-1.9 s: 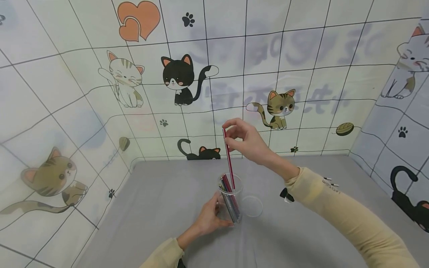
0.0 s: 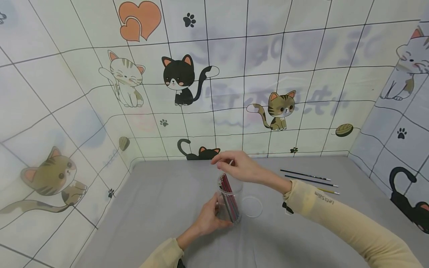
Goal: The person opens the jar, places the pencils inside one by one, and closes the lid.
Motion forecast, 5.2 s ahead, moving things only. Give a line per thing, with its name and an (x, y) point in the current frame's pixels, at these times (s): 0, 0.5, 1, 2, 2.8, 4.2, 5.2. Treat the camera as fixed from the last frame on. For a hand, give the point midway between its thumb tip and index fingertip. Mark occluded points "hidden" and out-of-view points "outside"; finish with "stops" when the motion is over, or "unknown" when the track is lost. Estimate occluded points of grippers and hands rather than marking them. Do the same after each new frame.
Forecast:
right hand: (218, 165) (233, 155) (264, 153) (284, 159) (292, 162) (296, 173) (295, 178)

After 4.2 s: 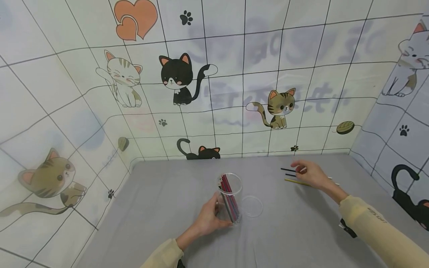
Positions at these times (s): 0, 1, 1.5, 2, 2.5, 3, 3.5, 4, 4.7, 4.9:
yellow pencil: (302, 184) (302, 184) (302, 184) (311, 184) (310, 185) (310, 186) (306, 186) (292, 176) (269, 168) (263, 166)
right hand: (297, 172) (296, 177) (296, 179) (296, 181) (295, 182) (294, 178) (289, 170) (280, 161) (261, 149) (255, 146)

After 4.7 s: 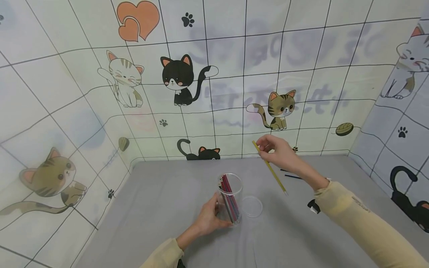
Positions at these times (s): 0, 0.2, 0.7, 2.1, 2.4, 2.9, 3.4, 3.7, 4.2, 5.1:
yellow pencil: (270, 167) (264, 165) (252, 161) (222, 166) (219, 173) (219, 179) (224, 187) (228, 199) stops
right hand: (262, 150) (256, 147) (245, 140) (217, 145) (214, 154) (214, 162) (215, 165) (219, 162) (221, 182) (232, 158)

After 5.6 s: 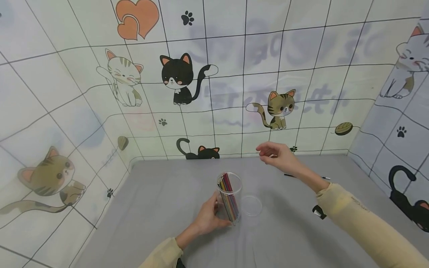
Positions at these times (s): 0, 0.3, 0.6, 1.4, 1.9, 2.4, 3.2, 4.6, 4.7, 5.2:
dark blue pencil: (290, 176) (290, 176) (290, 176) (290, 176) (290, 176) (290, 176) (310, 177) (283, 166) (281, 164) (274, 164)
right hand: (261, 155) (270, 156) (278, 157) (294, 164) (295, 166) (295, 170) (295, 176) (274, 151) (273, 150) (267, 147)

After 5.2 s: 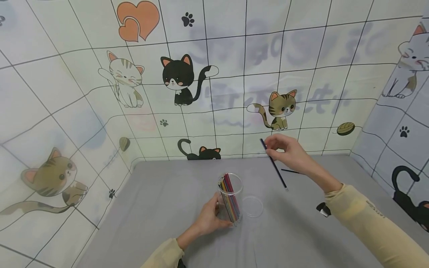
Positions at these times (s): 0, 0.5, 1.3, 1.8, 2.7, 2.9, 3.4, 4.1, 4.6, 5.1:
dark blue pencil: (274, 165) (267, 162) (251, 153) (239, 159) (231, 205) stops
right hand: (268, 148) (262, 143) (257, 127) (245, 136) (236, 162) (244, 159) (278, 159) (297, 162) stops

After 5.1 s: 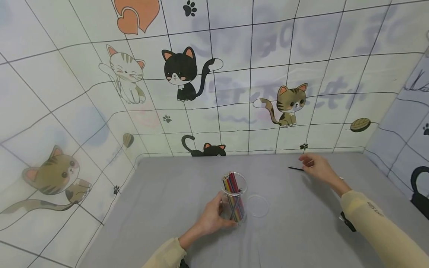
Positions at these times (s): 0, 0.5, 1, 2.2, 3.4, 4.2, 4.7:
black pencil: (300, 170) (300, 170) (315, 172) (297, 162) (276, 155) (265, 151) (258, 148)
right hand: (304, 164) (301, 165) (299, 168) (290, 150) (273, 140) (270, 133) (269, 131)

